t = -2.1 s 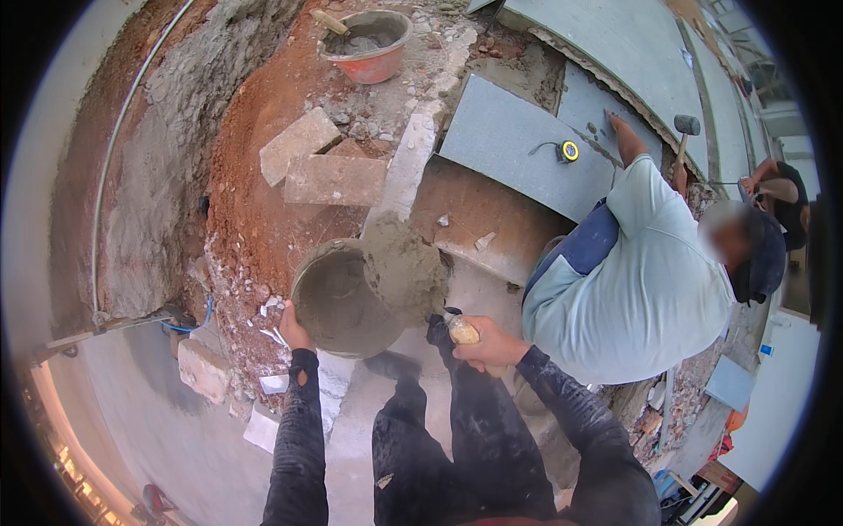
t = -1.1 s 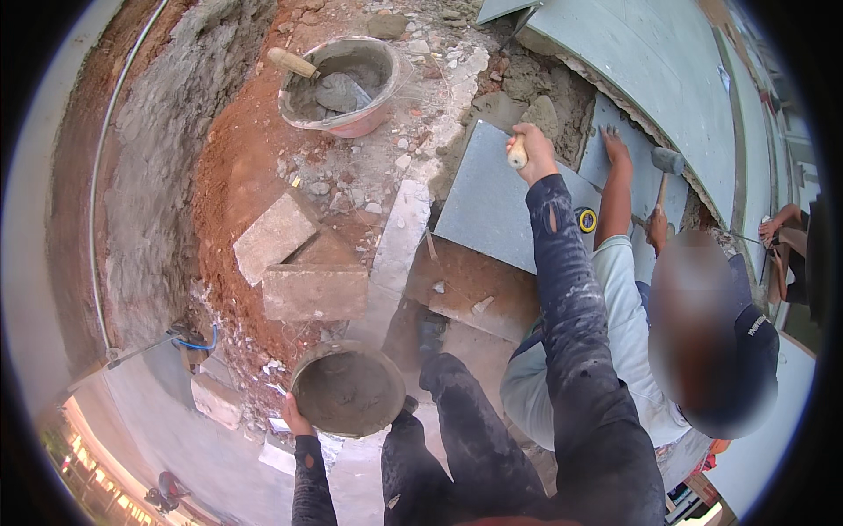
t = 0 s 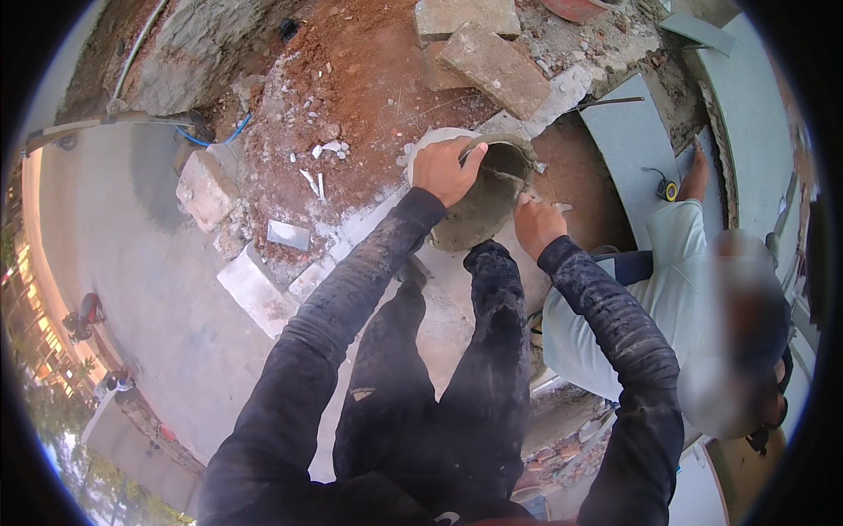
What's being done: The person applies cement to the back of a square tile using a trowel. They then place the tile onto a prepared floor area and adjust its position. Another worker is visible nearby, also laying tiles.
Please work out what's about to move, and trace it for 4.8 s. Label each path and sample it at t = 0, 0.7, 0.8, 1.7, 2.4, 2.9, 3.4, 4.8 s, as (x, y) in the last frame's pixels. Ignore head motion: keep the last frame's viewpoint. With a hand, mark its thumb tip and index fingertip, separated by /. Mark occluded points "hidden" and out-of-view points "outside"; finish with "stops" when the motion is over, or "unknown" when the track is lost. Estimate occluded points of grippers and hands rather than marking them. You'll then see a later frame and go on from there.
white cement-coated bucket: (474, 191) (483, 201) (488, 199) (480, 189) (447, 173) (430, 175) (432, 179) (470, 182)
trowel with pale wooden handle: (507, 180) (507, 201) (500, 205) (467, 226) (454, 212) (504, 241) (666, 203) (492, 194)
left hand: (484, 149)/(473, 147) (495, 168)/(483, 159) (493, 166)/(481, 158) (459, 142)/(449, 138) (403, 121)/(404, 124) (381, 131)/(383, 132) (372, 136)/(379, 144) (454, 131)/(445, 130)
right hand: (525, 220)/(527, 207) (524, 225)/(522, 220) (528, 236)/(524, 227) (485, 268)/(484, 262) (479, 273)/(481, 264) (509, 315)/(513, 302) (644, 242)/(643, 238) (510, 228)/(515, 222)

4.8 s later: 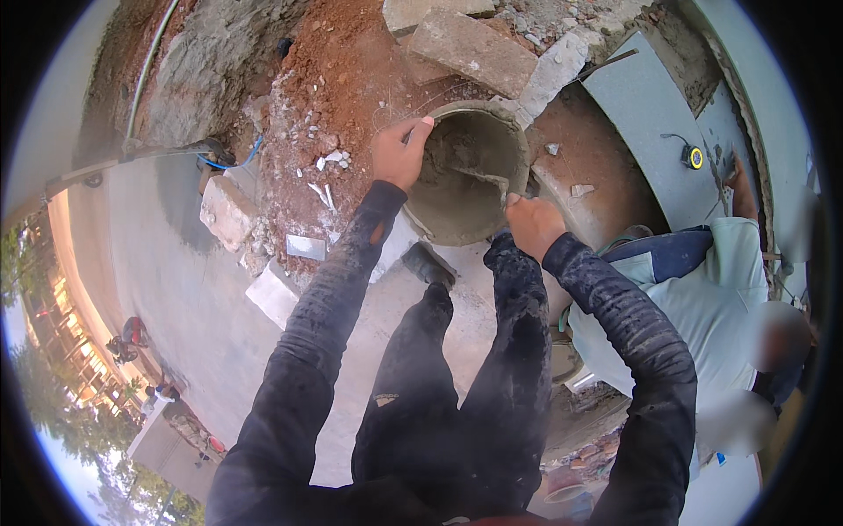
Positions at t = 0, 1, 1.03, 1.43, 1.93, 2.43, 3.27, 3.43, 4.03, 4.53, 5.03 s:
white cement-coated bucket: (461, 174) (476, 184) (477, 183) (471, 177) (467, 175) (492, 190) (499, 200) (497, 199) (443, 171) (441, 176) (456, 178)
trowel with pale wooden handle: (493, 183) (478, 201) (480, 200) (470, 191) (481, 184) (527, 165) (503, 226) (493, 242) (472, 228) (677, 154) (695, 95)
left hand: (432, 122)/(426, 123) (462, 123)/(453, 120) (462, 123)/(453, 120) (452, 109)/(448, 108) (462, 114)/(456, 111) (510, 134)/(493, 125) (504, 174)/(495, 161) (496, 171)/(488, 160) (386, 126)/(391, 126) (377, 139)/(383, 148) (395, 137)/(398, 147)
right hand: (517, 217)/(522, 210) (505, 232)/(505, 227) (509, 233)/(508, 228) (494, 228)/(492, 225) (506, 219)/(502, 220) (527, 207)/(523, 204) (516, 246)/(514, 236) (500, 263)/(499, 255) (497, 291)/(495, 275) (651, 178)/(651, 179) (675, 90)/(682, 100)

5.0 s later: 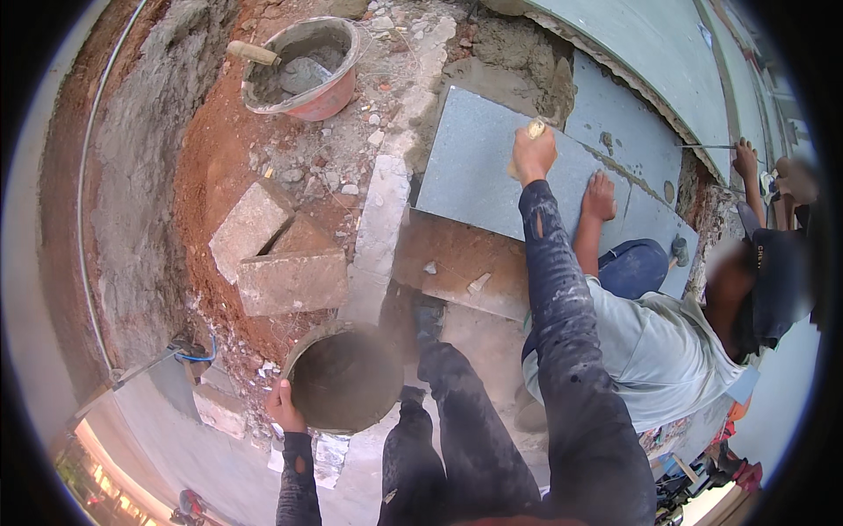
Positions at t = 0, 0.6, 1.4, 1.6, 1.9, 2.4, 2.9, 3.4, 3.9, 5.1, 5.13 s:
white cement-coated bucket: (344, 379) (341, 373) (354, 384) (354, 382) (355, 381) (357, 382) (354, 382) (364, 387) (356, 386) (314, 426) (304, 421)
trowel with pale wooden handle: (545, 116) (377, 372) (375, 385) (350, 363) (372, 367) (362, 352) (373, 371) (391, 352) (377, 391) (560, 263) (557, 284)
left hand: (283, 380)/(291, 377) (290, 364)/(292, 355) (322, 364)/(318, 350) (325, 360)/(320, 348) (324, 359)/(322, 347) (327, 361)/(323, 349) (322, 364)/(318, 350) (353, 378)/(347, 365) (329, 377)/(323, 366) (193, 438)/(217, 427) (181, 435)/(205, 423)
right hand: (519, 131)/(534, 132) (413, 408)/(410, 385) (414, 393)/(405, 381) (399, 380)/(390, 367) (423, 381)/(411, 367) (408, 376)/(400, 364) (414, 378)/(399, 366) (420, 369)/(418, 359) (409, 410)/(404, 401) (530, 306)/(540, 302) (523, 328)/(531, 326)

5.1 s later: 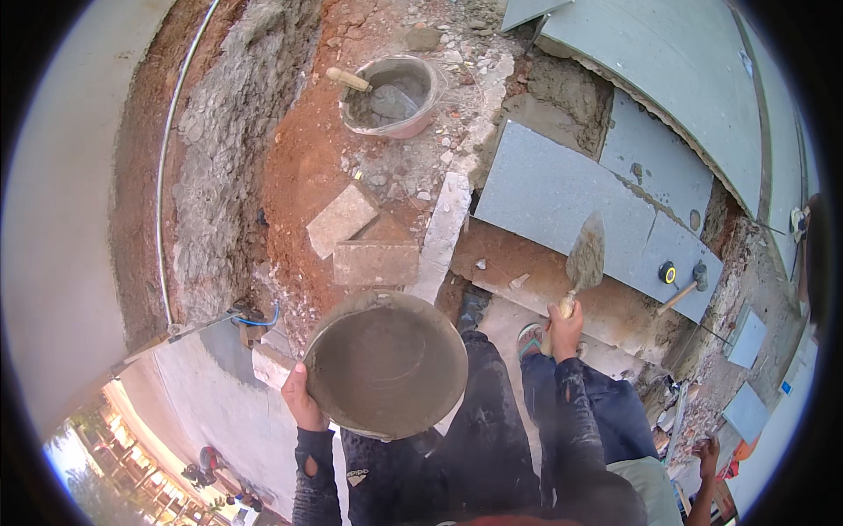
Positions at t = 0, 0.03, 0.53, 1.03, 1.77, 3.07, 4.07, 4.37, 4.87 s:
white cement-coated bucket: (386, 364) (378, 359) (446, 339) (489, 284) (479, 289) stops
trowel with pale wooden handle: (580, 274) (576, 289) (558, 364) (545, 356) (428, 344) (560, 105) (581, 103) (581, 106) (587, 110)
left hand: (297, 363)/(316, 358) (289, 360)/(308, 354) (438, 319)/(437, 311) (470, 267)/(464, 261) (164, 334)/(164, 330) (409, 5)/(425, 8) (427, 11)/(436, 14) (430, 12)/(440, 15) outside
right hand: (552, 303)/(561, 302) (545, 319)/(553, 320) (530, 372)/(534, 379) (506, 382)/(516, 387) (389, 415)/(408, 409) (538, 122)/(552, 129) (580, 111)/(584, 119) (573, 108)/(576, 117) (579, 107)/(569, 108)

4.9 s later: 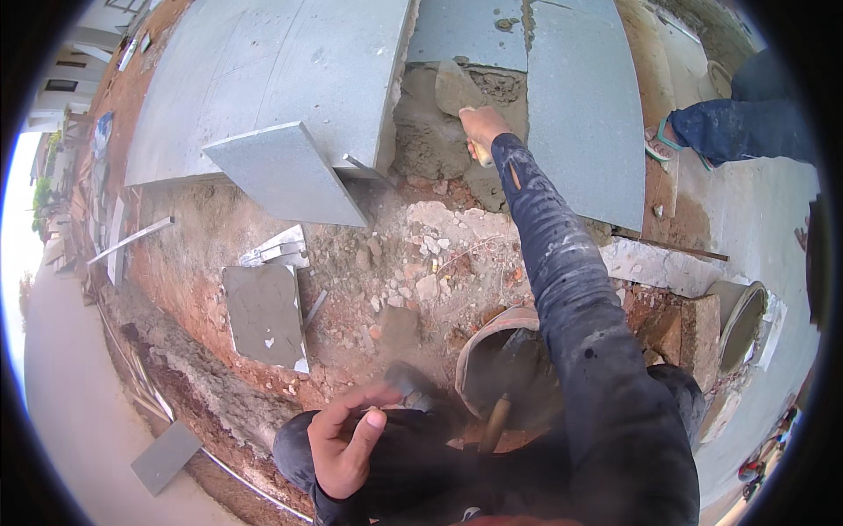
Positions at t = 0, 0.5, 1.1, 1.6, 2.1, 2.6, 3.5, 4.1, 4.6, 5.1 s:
trowel with pale wooden handle: (462, 100) (436, 133) (444, 84) (521, 94) (481, 105) (482, 126) (527, 161) (577, 76) (545, 88) (545, 88)
left hand: (385, 416)/(384, 389) (404, 391)/(403, 368) (435, 397)/(430, 374) (428, 400)/(422, 377) (426, 405)/(420, 385) (444, 417)/(437, 395) (444, 451)/(440, 424) (455, 409)/(445, 384) (391, 352)/(370, 322) (399, 356)/(378, 326)
right hand: (463, 112)/(466, 127) (438, 142)/(455, 147) (460, 80)/(459, 76) (544, 95)/(552, 99) (506, 115)/(502, 115) (512, 130)/(504, 124) (561, 175)/(557, 157) (572, 132)/(587, 120) (544, 252)/(549, 251) (526, 272)/(533, 270)

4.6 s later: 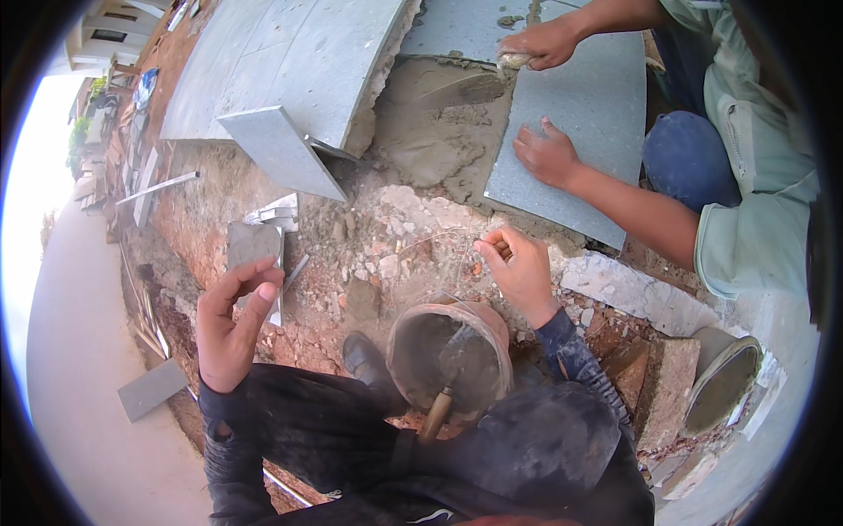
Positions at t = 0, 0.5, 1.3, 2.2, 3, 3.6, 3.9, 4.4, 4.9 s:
red plastic cement bucket: (449, 359) (449, 359) (449, 359) (450, 360) (464, 346) (472, 337) stops
left hand: (272, 289)/(271, 266) (283, 297)/(281, 271) (304, 298)/(307, 268) (312, 317)/(316, 283) (313, 334)/(311, 296) (319, 302)/(323, 268) (321, 298)/(327, 266) (323, 302)/(328, 270) (325, 302)/(333, 272)
right hand: (482, 244)/(491, 246) (463, 262)/(474, 262) (461, 267)/(470, 266) (448, 301)/(465, 295) (502, 285)/(508, 305) (527, 289)/(538, 311) (528, 287)/(536, 307) (525, 286)/(536, 306) (521, 289)/(533, 308)

